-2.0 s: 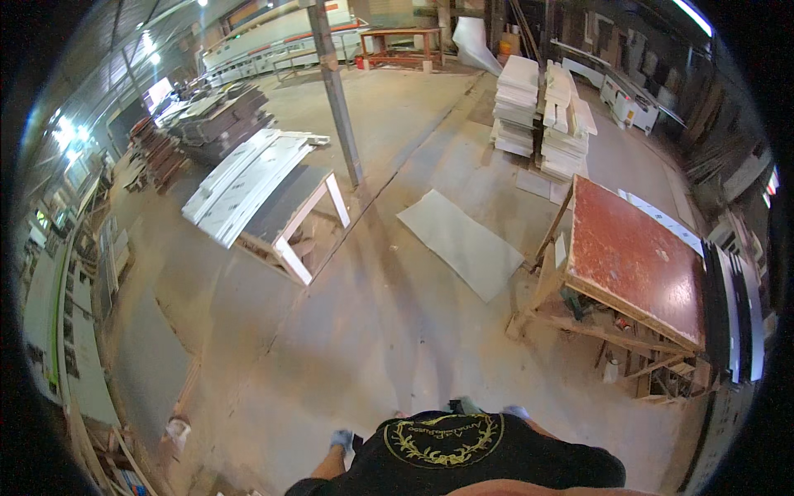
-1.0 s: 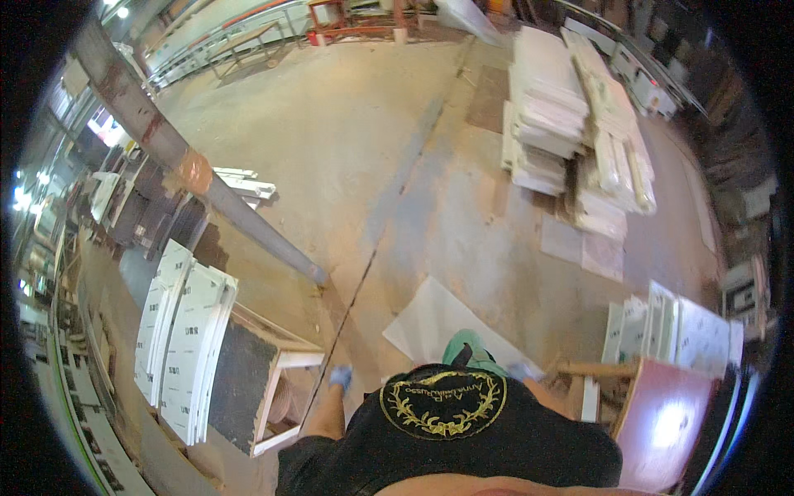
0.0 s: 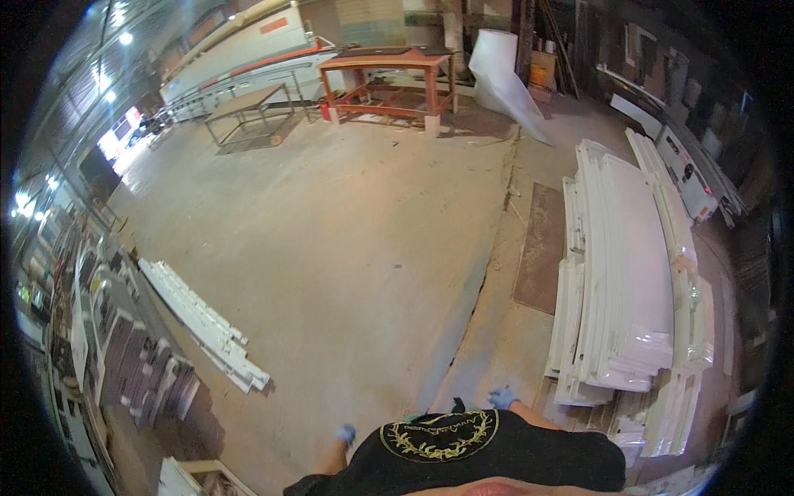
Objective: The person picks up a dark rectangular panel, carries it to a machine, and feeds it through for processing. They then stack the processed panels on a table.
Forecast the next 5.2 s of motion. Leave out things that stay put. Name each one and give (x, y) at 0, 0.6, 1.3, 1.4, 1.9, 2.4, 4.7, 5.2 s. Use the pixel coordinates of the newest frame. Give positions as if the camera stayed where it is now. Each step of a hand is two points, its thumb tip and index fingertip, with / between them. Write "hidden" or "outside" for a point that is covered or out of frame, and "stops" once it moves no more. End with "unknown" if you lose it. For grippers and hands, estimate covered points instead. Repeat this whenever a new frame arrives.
left hand: (352, 419)/(351, 424) (391, 272)/(387, 279) (415, 110)/(414, 112) (426, 103)/(424, 105) (436, 83)/(431, 80) (447, 64)/(446, 58) unknown
right hand: (487, 400)/(488, 393) (490, 227)/(491, 232) (509, 183)/(510, 187) (513, 173)/(513, 176) (476, 106)/(477, 108) (504, 118)/(505, 122) (465, 59)/(461, 60) (454, 59)/(454, 62)

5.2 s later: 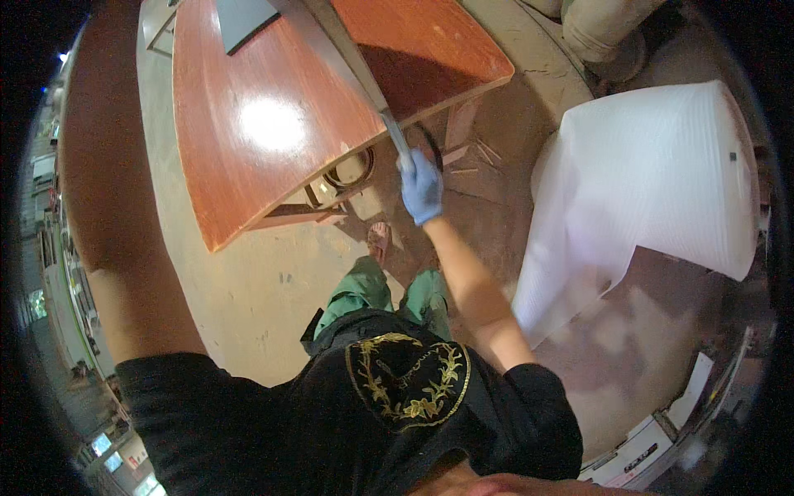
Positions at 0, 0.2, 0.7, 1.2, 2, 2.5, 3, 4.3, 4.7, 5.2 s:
dark rectangular panel with white label: hidden hidden (177, 144) (172, 256) (129, 229) (138, 197) (144, 140) (111, 83) (104, 78) (112, 68)
dark edge banding strip: (404, 151) (423, 178) (464, 241) (284, 152) (145, 104) (139, 20) outside hidden hidden hidden
right hand: (403, 159)/(404, 161) (454, 255)/(456, 257) (496, 207)/(492, 209) (275, 164)/(288, 153) (144, 112)/(149, 112) (134, 21)/(137, 16) outside (139, 49)/(142, 51) (130, 48)/(134, 50) (129, 36)/(132, 38)

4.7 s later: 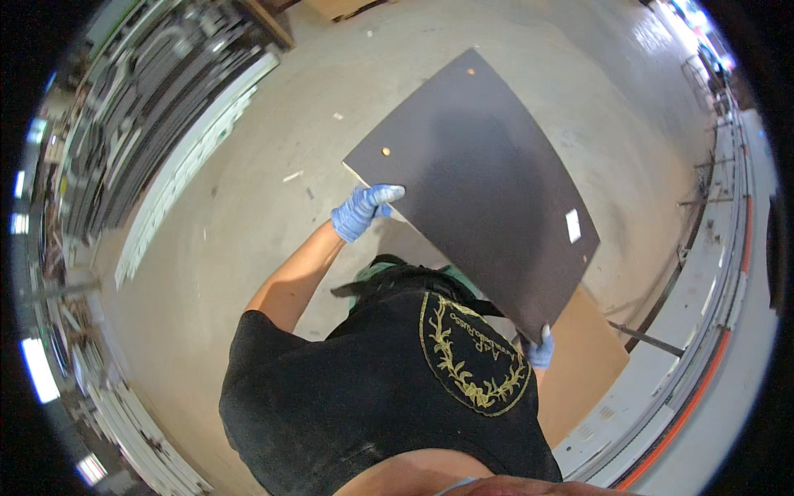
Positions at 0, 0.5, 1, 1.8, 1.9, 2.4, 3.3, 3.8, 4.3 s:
dark rectangular panel with white label: (481, 192) (538, 102) (594, 70) (598, 20) (605, 18) (629, 29) (648, 27) (652, 17) (655, 16)
left hand: (396, 187)/(401, 184) (480, 72)/(479, 77) (560, 17)/(548, 1) (557, 2)/(561, 3) outside (584, 12)/(592, 16) unknown
right hand: (545, 326)/(536, 311) (622, 194)/(608, 186) (628, 172)/(618, 167) (664, 65)/(656, 63) (666, 67)/(660, 63) (687, 64)/(679, 60) (687, 57)/(683, 58) (680, 37)/(678, 39) (684, 39)/(682, 39)

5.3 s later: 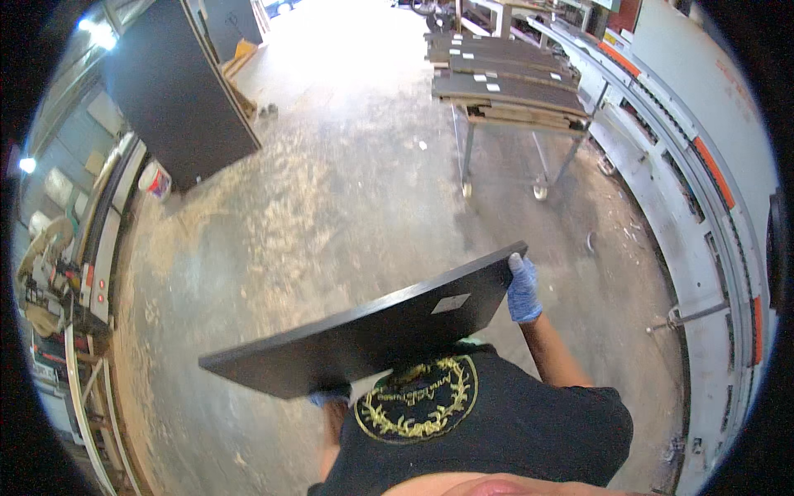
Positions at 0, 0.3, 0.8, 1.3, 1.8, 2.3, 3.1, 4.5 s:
dark rectangular panel with white label: (372, 335) (331, 241) (317, 122) (330, 71) (344, 18) outside (477, 12) (559, 40)
left hand: (306, 371)/(316, 356) (282, 285)/(293, 275) (270, 163)/(282, 162) (291, 99)/(300, 101) (310, 22)/(315, 23) outside (468, 7)/(471, 9) (564, 31)/(569, 33)
right hand: (510, 261)/(500, 258) (393, 136)/(392, 140) (384, 77)/(387, 82) (362, 25)/(366, 29) (381, 22)/(386, 21) (404, 11)/(409, 15) (469, 17)/(471, 21) (543, 36)/(543, 38)

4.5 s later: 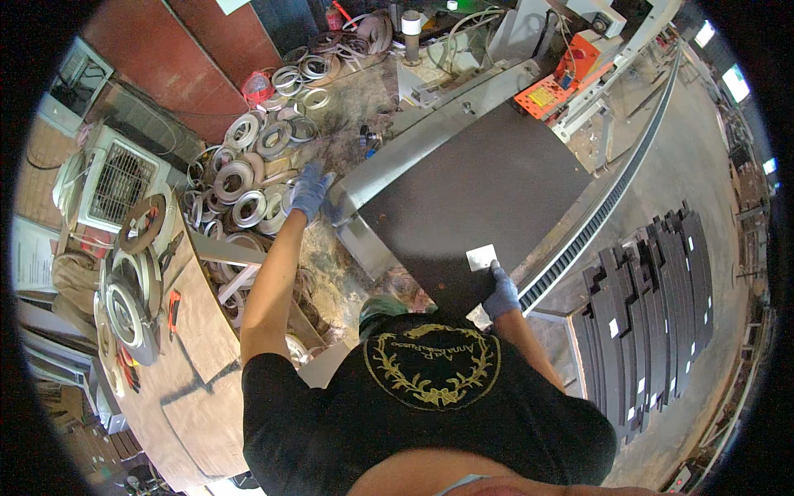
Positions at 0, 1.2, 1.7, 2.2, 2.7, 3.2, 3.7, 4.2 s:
dark rectangular panel with white label: (474, 205) (467, 191) (469, 191) (471, 183) (482, 188) (489, 184) (499, 177) (512, 161)
left hand: (333, 175)/(323, 161) (380, 154)/(372, 131) (374, 158)/(372, 135) (371, 149)/(368, 124) outside unknown
right hand: (493, 261)/(483, 261) (513, 277)/(509, 288) (512, 278)/(508, 285) (512, 285)/(506, 293) (495, 272)/(483, 274) (490, 263)/(481, 270) (488, 263)/(485, 266) (507, 248)/(504, 254)

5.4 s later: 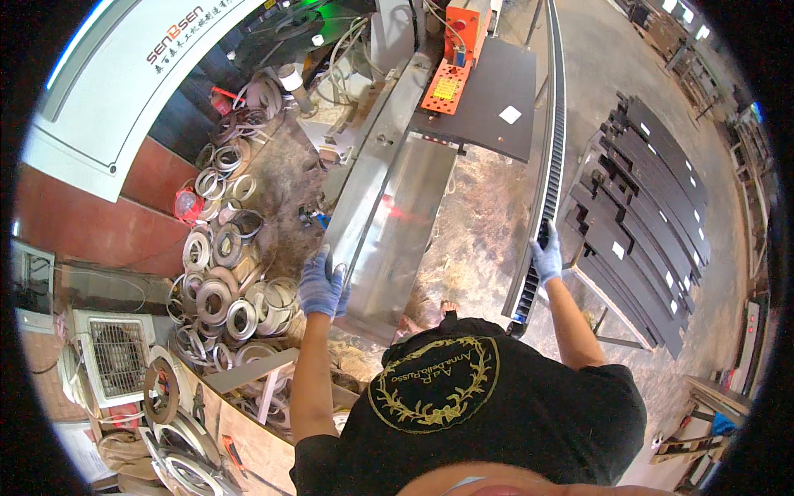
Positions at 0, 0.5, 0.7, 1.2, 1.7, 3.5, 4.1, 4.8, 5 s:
right hand: (529, 239)/(550, 220) (523, 249)/(549, 228) stops

